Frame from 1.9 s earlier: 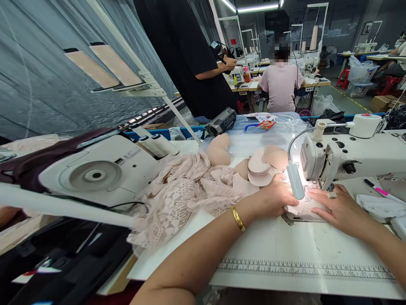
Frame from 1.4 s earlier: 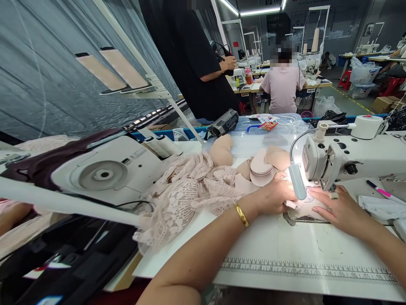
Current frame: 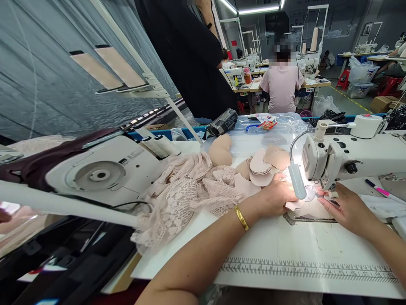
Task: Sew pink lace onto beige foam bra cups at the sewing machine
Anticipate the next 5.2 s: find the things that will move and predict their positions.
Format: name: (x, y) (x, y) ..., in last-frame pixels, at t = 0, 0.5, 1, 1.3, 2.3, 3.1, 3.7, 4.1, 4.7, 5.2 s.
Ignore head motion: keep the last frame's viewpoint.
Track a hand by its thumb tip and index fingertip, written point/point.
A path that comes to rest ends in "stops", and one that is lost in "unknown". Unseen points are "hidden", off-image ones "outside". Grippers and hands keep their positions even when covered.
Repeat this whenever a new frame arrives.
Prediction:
pink lace-covered bra cup: (307, 203) (307, 202) (305, 205) (308, 202) (300, 200) (257, 217) (286, 253) (284, 254) (289, 251) (287, 249)
right hand: (322, 199)/(320, 196) (323, 199)/(323, 199) (320, 207)/(312, 204) (315, 216)/(310, 219) (317, 203)/(311, 198) (297, 239)/(289, 211) (293, 223)/(290, 214) (292, 228)/(299, 235) (301, 212)/(306, 215) (300, 209)/(303, 215)

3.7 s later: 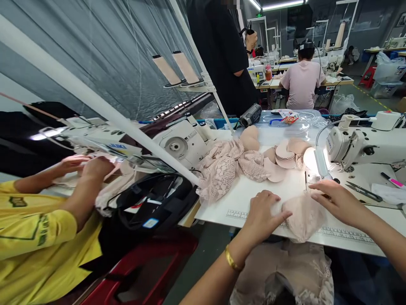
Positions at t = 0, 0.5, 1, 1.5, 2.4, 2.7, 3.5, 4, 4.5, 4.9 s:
pink lace-covered bra cup: (303, 216) (303, 213) (306, 214) (304, 213) (306, 213) (313, 215) (292, 173) stops
left hand: (289, 212)/(281, 202) (292, 201)/(290, 200) (273, 180)/(278, 181) (272, 154)/(271, 144) (307, 196)/(303, 196) (314, 207)/(313, 198) (312, 188)/(308, 193) (314, 186)/(311, 193) (317, 188)/(314, 193) (318, 188)/(315, 193)
right hand: (312, 193)/(307, 189) (311, 195)/(315, 202) (318, 187)/(321, 191) (317, 185)/(319, 192) (318, 191)/(316, 193) (327, 197)/(321, 200) (331, 189)/(317, 189) (333, 189)/(323, 191) (332, 189)/(325, 192) (332, 191)/(319, 186)

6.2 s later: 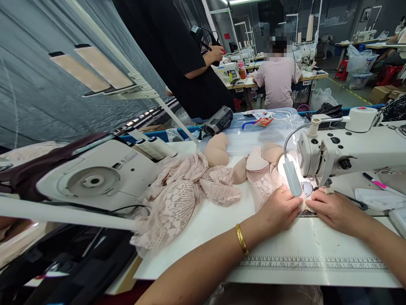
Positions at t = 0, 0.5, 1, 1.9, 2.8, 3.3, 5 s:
pink lace-covered bra cup: (268, 188) (277, 184) (294, 200) (288, 201) (292, 246) (299, 238) (306, 224)
left hand: (299, 205)/(297, 212) (297, 203)/(298, 202) (296, 200)/(297, 198) (288, 215)/(294, 205) (280, 240)/(280, 223) (287, 229)/(287, 214) (293, 226)/(294, 231)
right hand: (317, 206)/(310, 210) (315, 204)/(304, 203) (314, 202)/(302, 200) (300, 207)/(297, 195) (307, 248)/(308, 216) (311, 235)/(312, 204) (317, 200)/(305, 199)

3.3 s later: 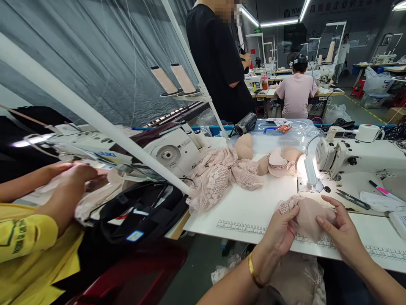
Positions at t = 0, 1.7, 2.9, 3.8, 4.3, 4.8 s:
pink lace-covered bra cup: (308, 217) (314, 213) (314, 205) (311, 201) (317, 198) (319, 197)
left hand: (301, 205)/(300, 199) (303, 212)/(304, 215) (299, 198)/(300, 203) (302, 193)/(302, 197) (307, 190)/(302, 197) (309, 192)/(308, 199)
right hand: (318, 215)/(321, 197) (324, 197)/(314, 195) (327, 197)/(315, 198) (325, 204)/(319, 208) (328, 199)/(319, 197) (330, 191)/(325, 192)

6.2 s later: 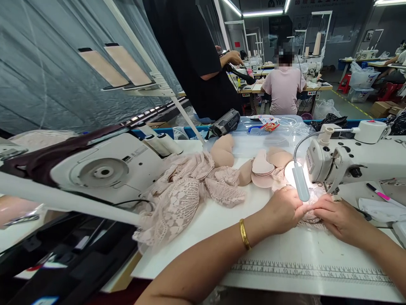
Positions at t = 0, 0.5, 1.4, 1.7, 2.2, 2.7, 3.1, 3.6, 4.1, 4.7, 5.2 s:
pink lace-covered bra cup: (311, 212) (314, 216) (304, 235) (303, 236) (302, 239) (303, 240) (305, 239) (306, 231) (309, 230) stops
black thread snips: (366, 216) (351, 218) (324, 222) (321, 224) (322, 224) (314, 218) (325, 220) (331, 221) (321, 231) (325, 229) (334, 225)
left hand: (310, 209)/(298, 215) (296, 209)/(291, 216) (306, 214)/(303, 219) (303, 215)/(304, 216) (302, 214)/(304, 217) (302, 218)/(303, 223) (304, 219)/(306, 224) (302, 211)/(300, 216) (307, 229)/(313, 229) (307, 229)/(310, 231) (303, 223)/(307, 225)
right hand: (324, 214)/(312, 218) (337, 210)/(331, 204) (313, 221)/(313, 220) (315, 224)/(312, 214) (315, 222)/(314, 212) (316, 221)/(313, 212) (316, 220)/(312, 208) (317, 218)/(317, 217) (310, 232)/(318, 238) (310, 230)/(319, 237) (323, 224)/(322, 223)

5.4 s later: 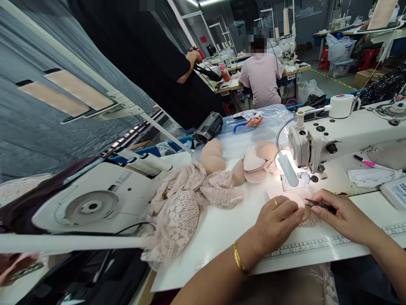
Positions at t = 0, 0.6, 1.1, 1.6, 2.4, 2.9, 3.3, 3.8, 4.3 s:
pink lace-covered bra cup: (301, 206) (294, 201) (294, 200) (294, 201) (293, 203) (304, 211) (303, 211) (302, 212) (307, 211)
black thread snips: (322, 206) (320, 210) (322, 207) (320, 210) (320, 206) (322, 203) (317, 206) (324, 201) (339, 195)
left hand: (298, 211)/(305, 213) (304, 221)/(309, 220) (304, 222)/(309, 221) (305, 222)/(310, 224) (307, 224)/(310, 224) (298, 209)/(305, 212) (306, 205)/(297, 207) (302, 200)/(292, 204) (299, 199)/(292, 201)
right hand: (312, 207)/(317, 213) (309, 211)/(316, 215) (312, 206)/(318, 215) (309, 211)/(318, 215) (307, 208)/(312, 213) (309, 205)/(312, 207) (305, 208)/(309, 211) (310, 201)/(312, 203) (329, 196)/(330, 185)

